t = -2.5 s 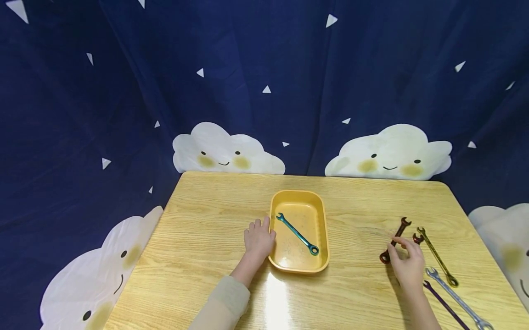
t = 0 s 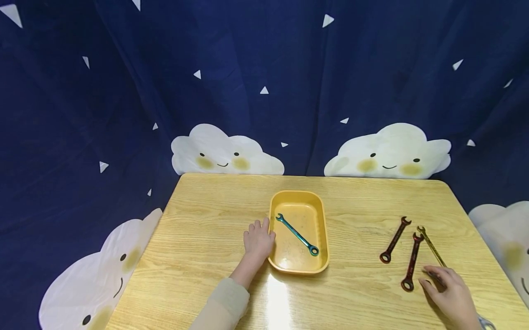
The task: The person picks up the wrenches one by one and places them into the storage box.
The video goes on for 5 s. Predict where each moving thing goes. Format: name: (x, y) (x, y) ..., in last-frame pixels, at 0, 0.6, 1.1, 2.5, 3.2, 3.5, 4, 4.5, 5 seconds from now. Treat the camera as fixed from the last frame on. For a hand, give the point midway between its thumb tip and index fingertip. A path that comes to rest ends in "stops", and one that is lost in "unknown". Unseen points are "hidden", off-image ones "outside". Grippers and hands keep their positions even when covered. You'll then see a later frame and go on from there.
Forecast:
purple wrench: hidden hidden hidden (447, 304) (444, 299) (440, 294) (433, 283) (425, 272) (412, 260)
right hand: (421, 275) (425, 279) (425, 280) (422, 274) (420, 267) (418, 264) (413, 254) (405, 246) (394, 237)

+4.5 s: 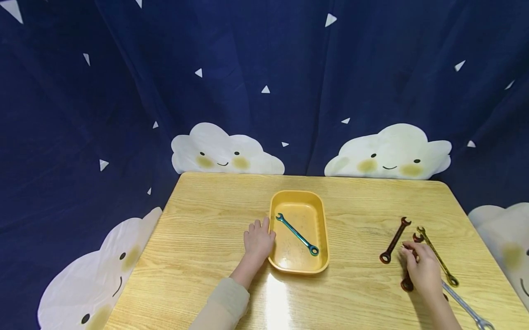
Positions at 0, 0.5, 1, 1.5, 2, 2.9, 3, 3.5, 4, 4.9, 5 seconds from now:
purple wrench: (425, 272) (413, 261) (395, 246) (380, 236) (368, 230) (340, 220) (336, 219) (322, 218) (311, 217) (301, 226) (300, 227)
right hand: (405, 247) (394, 237) (376, 224) (362, 216) (350, 211) (322, 204) (319, 204) (304, 204) (292, 205) (284, 212) (283, 214)

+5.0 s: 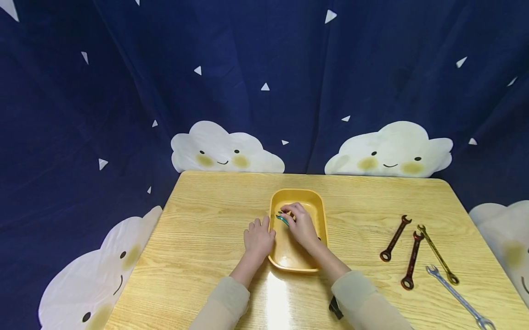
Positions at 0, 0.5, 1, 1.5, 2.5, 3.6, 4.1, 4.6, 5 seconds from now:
purple wrench: (300, 225) (301, 231) (306, 233) hidden hidden hidden (306, 238) stops
right hand: (283, 212) (285, 214) (290, 215) (293, 218) (294, 220) (296, 213) (300, 213) (307, 214) (315, 217)

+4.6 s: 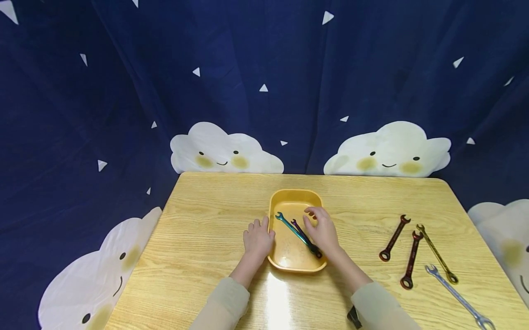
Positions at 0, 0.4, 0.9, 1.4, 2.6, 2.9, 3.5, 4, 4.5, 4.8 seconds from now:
right hand: (306, 214) (314, 217) (325, 219) (338, 224) (367, 233) (374, 235) (387, 239) (403, 243) (416, 248) (423, 252)

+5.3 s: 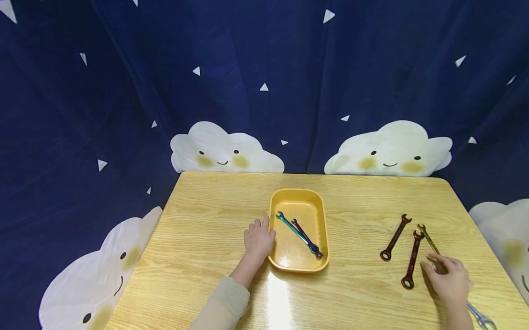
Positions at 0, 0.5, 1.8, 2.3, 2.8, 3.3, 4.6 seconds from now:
silver wrench: (458, 296) (458, 296) (459, 295) (458, 295) (457, 294) (454, 292) (444, 278)
right hand: (430, 259) (429, 262) (432, 265) (432, 266) (433, 266) (435, 262) (425, 248)

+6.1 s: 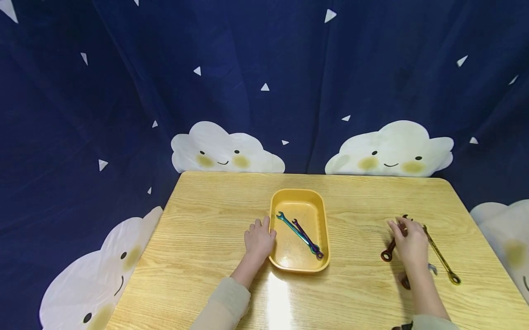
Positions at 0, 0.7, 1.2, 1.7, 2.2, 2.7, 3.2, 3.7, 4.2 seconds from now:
silver wrench: (415, 247) (398, 234) (383, 227) (366, 220) (349, 213) (333, 212) (318, 213) (313, 213) hidden
right hand: (395, 220) (378, 211) (362, 205) (345, 199) (328, 195) (312, 194) (300, 194) (294, 194) (291, 194)

